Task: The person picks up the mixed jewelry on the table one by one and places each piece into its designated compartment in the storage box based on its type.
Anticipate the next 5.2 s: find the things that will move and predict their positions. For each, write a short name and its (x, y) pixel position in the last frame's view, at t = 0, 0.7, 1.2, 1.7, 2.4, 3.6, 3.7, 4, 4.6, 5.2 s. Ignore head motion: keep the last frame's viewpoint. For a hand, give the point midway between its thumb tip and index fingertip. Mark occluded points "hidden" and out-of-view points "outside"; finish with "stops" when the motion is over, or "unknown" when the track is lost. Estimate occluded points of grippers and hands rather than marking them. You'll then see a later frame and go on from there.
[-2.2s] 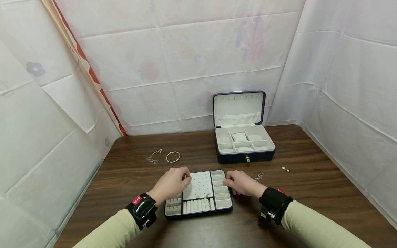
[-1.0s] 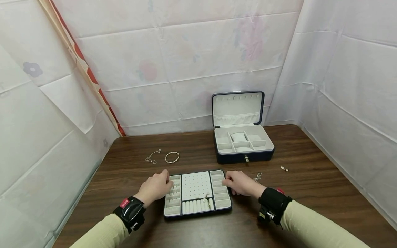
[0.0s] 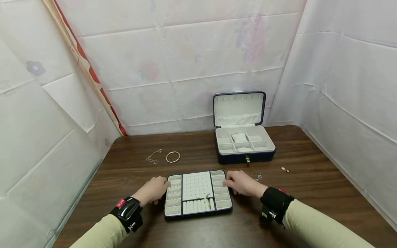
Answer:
pearl earring: (285, 169) (285, 169) (285, 169) (285, 169) (283, 169) (282, 172) (282, 172) (281, 170) (272, 164) (264, 162)
right hand: (221, 185) (242, 170) (271, 167) (283, 171) (283, 171) (283, 174) (282, 174) (279, 171) (269, 164) (260, 162)

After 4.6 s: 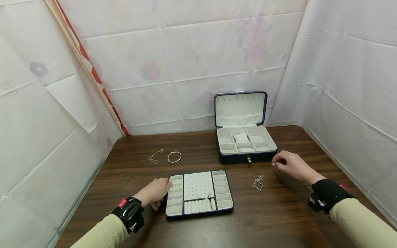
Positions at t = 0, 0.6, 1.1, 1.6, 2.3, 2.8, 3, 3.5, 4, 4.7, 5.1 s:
pearl earring: (274, 164) (265, 162) (259, 163) (256, 162) (245, 167) (235, 172) (233, 172) (225, 179) (221, 183) (219, 187) (217, 189)
right hand: (271, 164) (261, 162) (256, 162) (251, 162) (240, 168) (232, 172) (229, 174) (220, 179) (216, 184) (214, 188) (212, 190)

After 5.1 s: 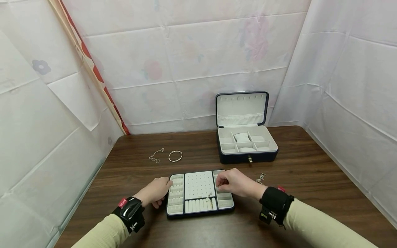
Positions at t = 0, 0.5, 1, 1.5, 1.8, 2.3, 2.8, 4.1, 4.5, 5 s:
pearl earring: (218, 189) (214, 189) (212, 189) (211, 189) stops
right hand: (213, 189) (210, 190) (207, 190) (207, 190) (206, 189) (205, 190) (205, 189) (203, 187) (208, 180) (217, 170)

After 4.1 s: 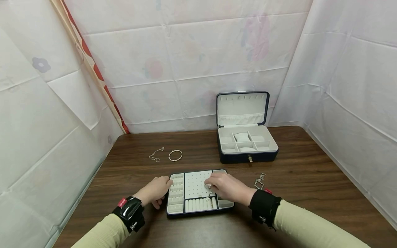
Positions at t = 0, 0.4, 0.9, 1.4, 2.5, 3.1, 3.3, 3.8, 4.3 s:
left hand: (166, 185) (166, 185) (166, 185) (166, 185) (164, 185) (166, 175) (171, 170) (185, 161) (208, 154)
right hand: (203, 187) (208, 180) (218, 169) (226, 168) (244, 168) (250, 171) (251, 173) (252, 180) (251, 178)

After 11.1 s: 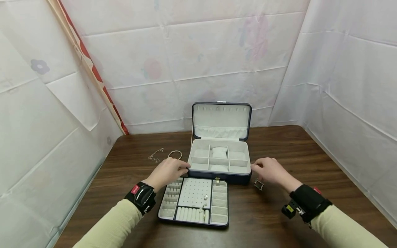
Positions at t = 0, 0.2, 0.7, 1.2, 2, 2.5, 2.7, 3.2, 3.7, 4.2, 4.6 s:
silver link chain necklace: (259, 184) (259, 184) (259, 184) (258, 183) (257, 186) (263, 182) (261, 180) (245, 172) (235, 173) (231, 171) (231, 172)
left hand: (183, 170) (184, 170) (184, 170) (184, 170) (184, 165) (193, 160) (197, 159) (211, 157) (229, 159) (228, 162) (226, 163)
right hand: (248, 170) (252, 167) (254, 177) (252, 185) (254, 185) (258, 171) (257, 164) (244, 155) (231, 156) (224, 156) (223, 158)

